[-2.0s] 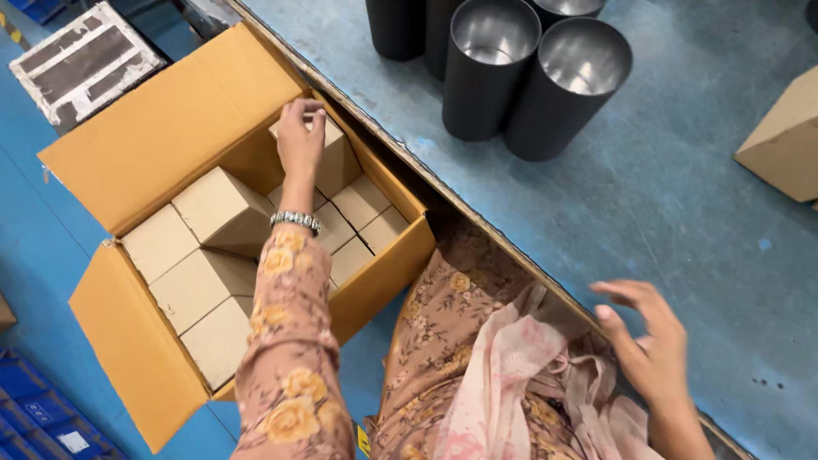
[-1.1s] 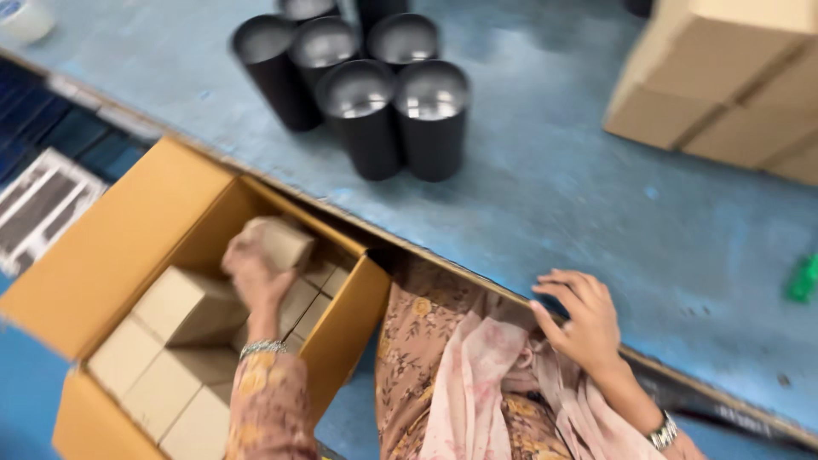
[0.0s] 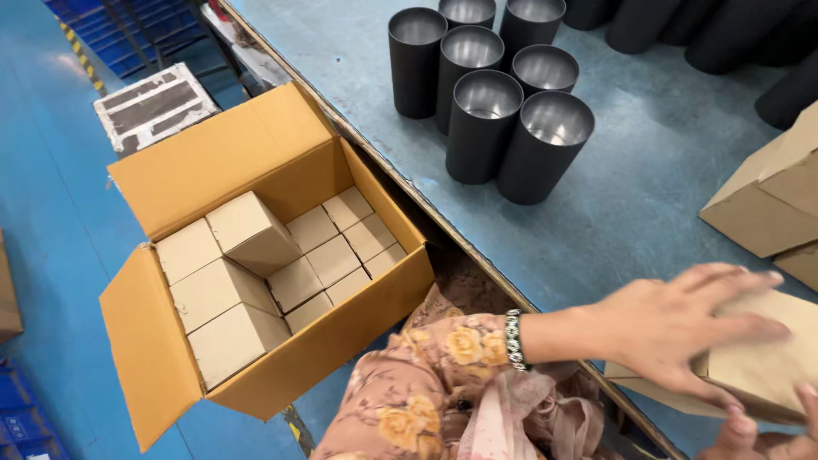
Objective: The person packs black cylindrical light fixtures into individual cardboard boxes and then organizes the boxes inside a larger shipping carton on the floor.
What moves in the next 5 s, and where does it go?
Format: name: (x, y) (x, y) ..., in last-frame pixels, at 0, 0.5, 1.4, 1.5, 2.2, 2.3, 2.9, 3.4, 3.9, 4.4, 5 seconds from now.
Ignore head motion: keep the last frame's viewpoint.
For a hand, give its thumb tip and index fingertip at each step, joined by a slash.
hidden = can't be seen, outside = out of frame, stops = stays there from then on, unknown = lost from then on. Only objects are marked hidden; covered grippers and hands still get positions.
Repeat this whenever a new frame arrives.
small brown cardboard box: (748, 358) (774, 354) (735, 353) (740, 355) (740, 365) (744, 368) outside (770, 361) (776, 367) (791, 367) (771, 368)
clear plastic bag: hidden hidden hidden hidden hidden hidden hidden (772, 326) (772, 326) (772, 326) (781, 354)
left hand: (735, 407)/(786, 330) (695, 406)/(701, 328) (654, 385)/(681, 395) (657, 386)/(683, 394) (654, 384)/(679, 394) (658, 388)/(683, 395) (767, 376)/(816, 321) (710, 262)/(728, 270) (672, 273)/(689, 283) (682, 245)/(696, 231) (753, 370)/(757, 347)
right hand: (745, 418)/(782, 389) (743, 419)/(773, 400) (721, 366)/(777, 301) (726, 371)/(779, 307) (768, 341)/(751, 313) (782, 339)/(776, 312) (761, 424)/(803, 352) (779, 414)/(783, 362) outside outside (790, 436)/(794, 373)

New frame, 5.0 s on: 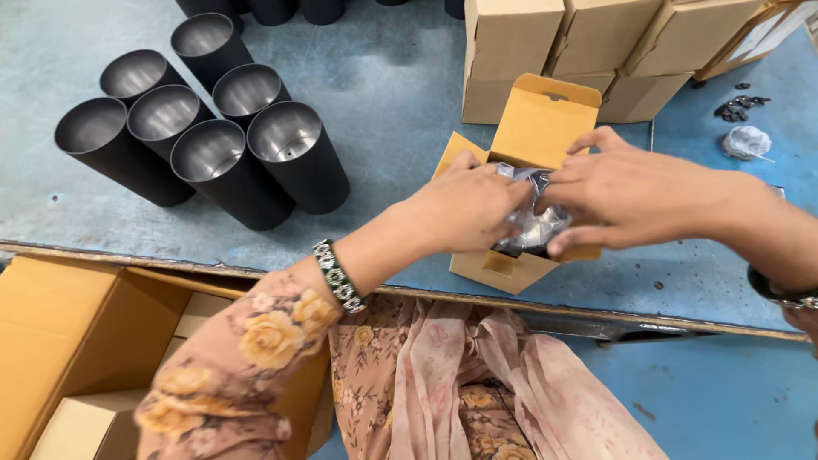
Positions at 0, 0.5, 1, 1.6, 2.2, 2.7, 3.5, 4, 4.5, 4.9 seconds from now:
small brown cardboard box: (518, 224) (517, 231) (512, 223) (533, 225) (493, 215) (462, 228) (546, 173) (546, 173) (546, 173) (521, 164)
black cylindrical light fixture: (530, 224) (530, 224) (530, 224) (546, 217) (486, 202) (429, 205) (370, 184) (371, 209) (314, 201) (215, 208)
clear plastic bag: (527, 204) (539, 224) (538, 197) (560, 133) stops
left hand: (514, 231)/(509, 212) (529, 234)/(529, 221) (529, 258)/(556, 198) (518, 235)/(534, 229) (474, 252)/(475, 241) (418, 241)/(411, 236) (301, 140)/(310, 145) (346, 176)/(345, 177) (340, 233)/(335, 210) (258, 230)/(243, 201)
right hand: (556, 258)/(540, 211) (542, 279)/(530, 244) (550, 265)/(561, 243) (612, 287)/(673, 192) (489, 263)/(508, 199) (464, 279)/(504, 180) (577, 233)/(683, 208) (530, 259)/(588, 227) (561, 240)/(633, 212) (536, 232)/(595, 204)

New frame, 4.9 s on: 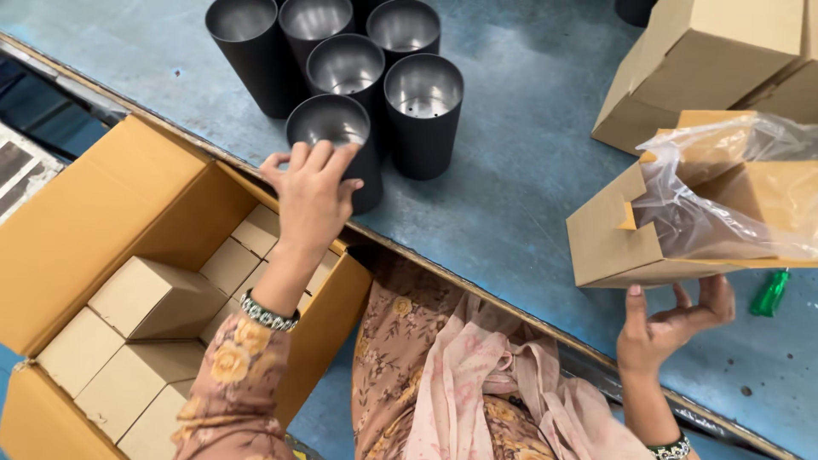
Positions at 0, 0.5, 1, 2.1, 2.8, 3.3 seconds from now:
small brown cardboard box: (671, 217) (671, 213) (674, 220) (670, 228) (685, 237) (700, 237)
black cylindrical light fixture: (336, 151) (267, 43) (258, 18) stops
black cylindrical light fixture: (423, 115) (423, 115) (423, 115) (309, 77) (292, 79) (292, 79)
black cylindrical light fixture: (404, 29) (404, 29) (404, 29) (404, 29) (438, 75) (380, 83)
left hand: (358, 183)/(356, 150) (290, 60)/(278, 19) (475, 164)/(493, 86) (308, 104)/(305, 53) (437, 80)/(441, 52) (390, 98)/(391, 36)
right hand: (632, 285)/(715, 282) (636, 291)/(711, 286) (636, 284)/(707, 272) (646, 290)/(700, 282) (644, 292)/(693, 279) (646, 292)/(703, 278)

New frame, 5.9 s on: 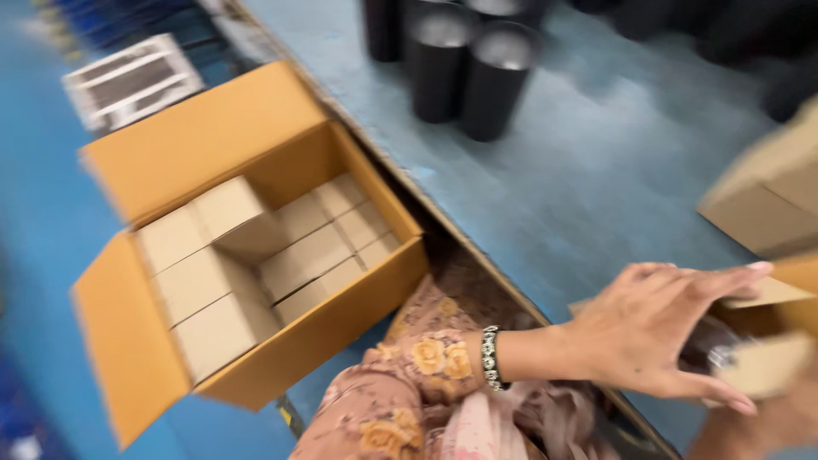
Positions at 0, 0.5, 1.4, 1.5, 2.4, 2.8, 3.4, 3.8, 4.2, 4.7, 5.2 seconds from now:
small brown cardboard box: (729, 339) outside (719, 329) (722, 323) (745, 342) (744, 345) (743, 342) outside outside outside outside
left hand: (761, 419)/(750, 269) (753, 421)/(751, 354) (678, 380)/(685, 312) (669, 382)/(675, 314) (645, 355)/(648, 310) (658, 362)/(639, 297) (593, 265)/(579, 224) (581, 258)/(579, 241) (582, 253)/(580, 234) (576, 250)/(576, 242) (569, 257)/(570, 250)
right hand: (817, 339)/outside outside (698, 372)/(713, 357) (691, 389)/(704, 361) (674, 371)/(692, 367) (671, 382)/(696, 375) (660, 353)/(708, 283) outside outside outside outside

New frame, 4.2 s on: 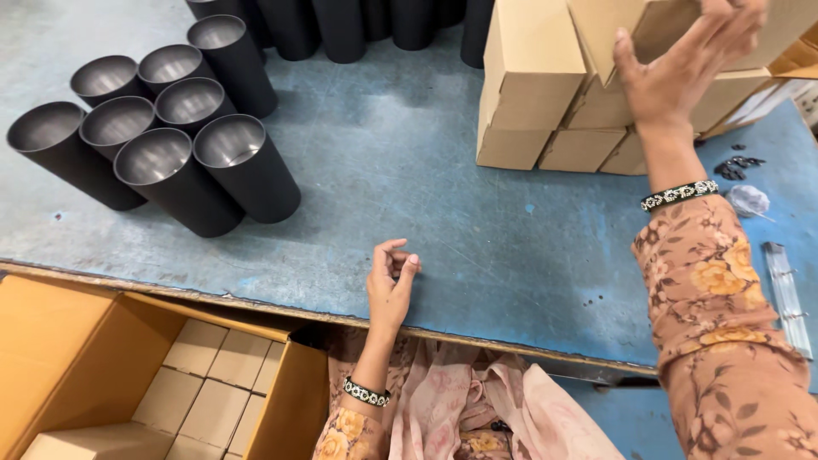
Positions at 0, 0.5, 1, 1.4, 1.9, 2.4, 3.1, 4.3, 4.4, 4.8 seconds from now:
small brown cardboard box: (639, 32) (613, 103) stops
small brown cardboard box: (89, 443) (89, 443) (89, 443) (89, 443) outside outside (172, 415) (444, 264) (448, 265) (448, 276)
left hand: (414, 257)/(403, 242) (409, 256)/(406, 249) (408, 266)/(406, 260) (340, 349)/(338, 338) outside (95, 420)/(5, 449) (189, 442)/(86, 416) (446, 323)/(392, 281) (448, 321)/(394, 281) (418, 295)/(391, 269)
right hand: (631, 54)/outside (666, 303)/(620, 270) outside outside (472, 306)/(462, 307) (547, 271)/(539, 270) (511, 284)/(503, 277) (499, 304)/(507, 266) (509, 295)/(517, 257) (514, 269)/(505, 231)

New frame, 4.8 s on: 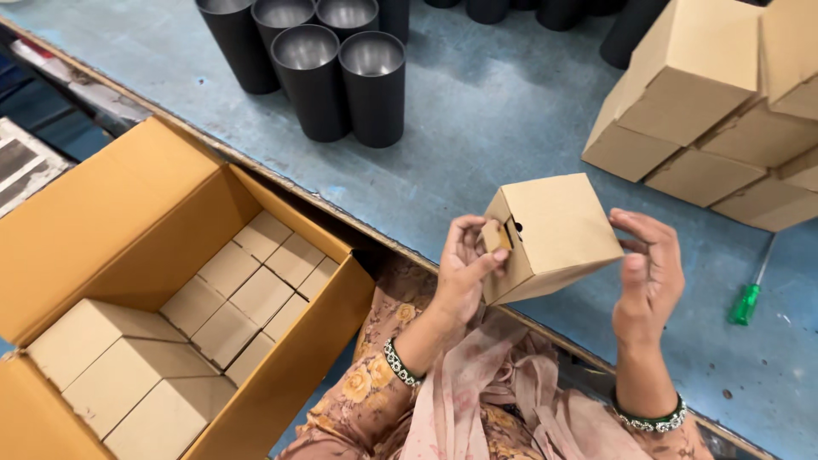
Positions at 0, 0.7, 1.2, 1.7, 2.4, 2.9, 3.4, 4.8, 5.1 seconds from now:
small brown cardboard box: (552, 238) (562, 254) (575, 265) (591, 258) (592, 250) (571, 264) (578, 260) (587, 272) (574, 258)
clear plastic bag: hidden hidden (588, 259) (588, 259) (588, 259) (588, 259) (588, 259) (604, 278) (586, 269)
left hand: (503, 252)/(483, 221) (550, 317)/(536, 313) (548, 319)/(537, 319) (547, 276)/(534, 246) (535, 205)/(542, 166) (488, 228)/(506, 217) (483, 199)/(490, 188) (548, 300)/(550, 288) (556, 290)/(554, 278)
right hand: (627, 252)/(623, 216) (560, 279)/(577, 203) (625, 168)/(615, 150) (647, 219)/(663, 186) (605, 331)/(629, 255) (577, 337)/(625, 303) (660, 343)/(693, 309) (577, 326)/(628, 308) (547, 303)/(622, 276)

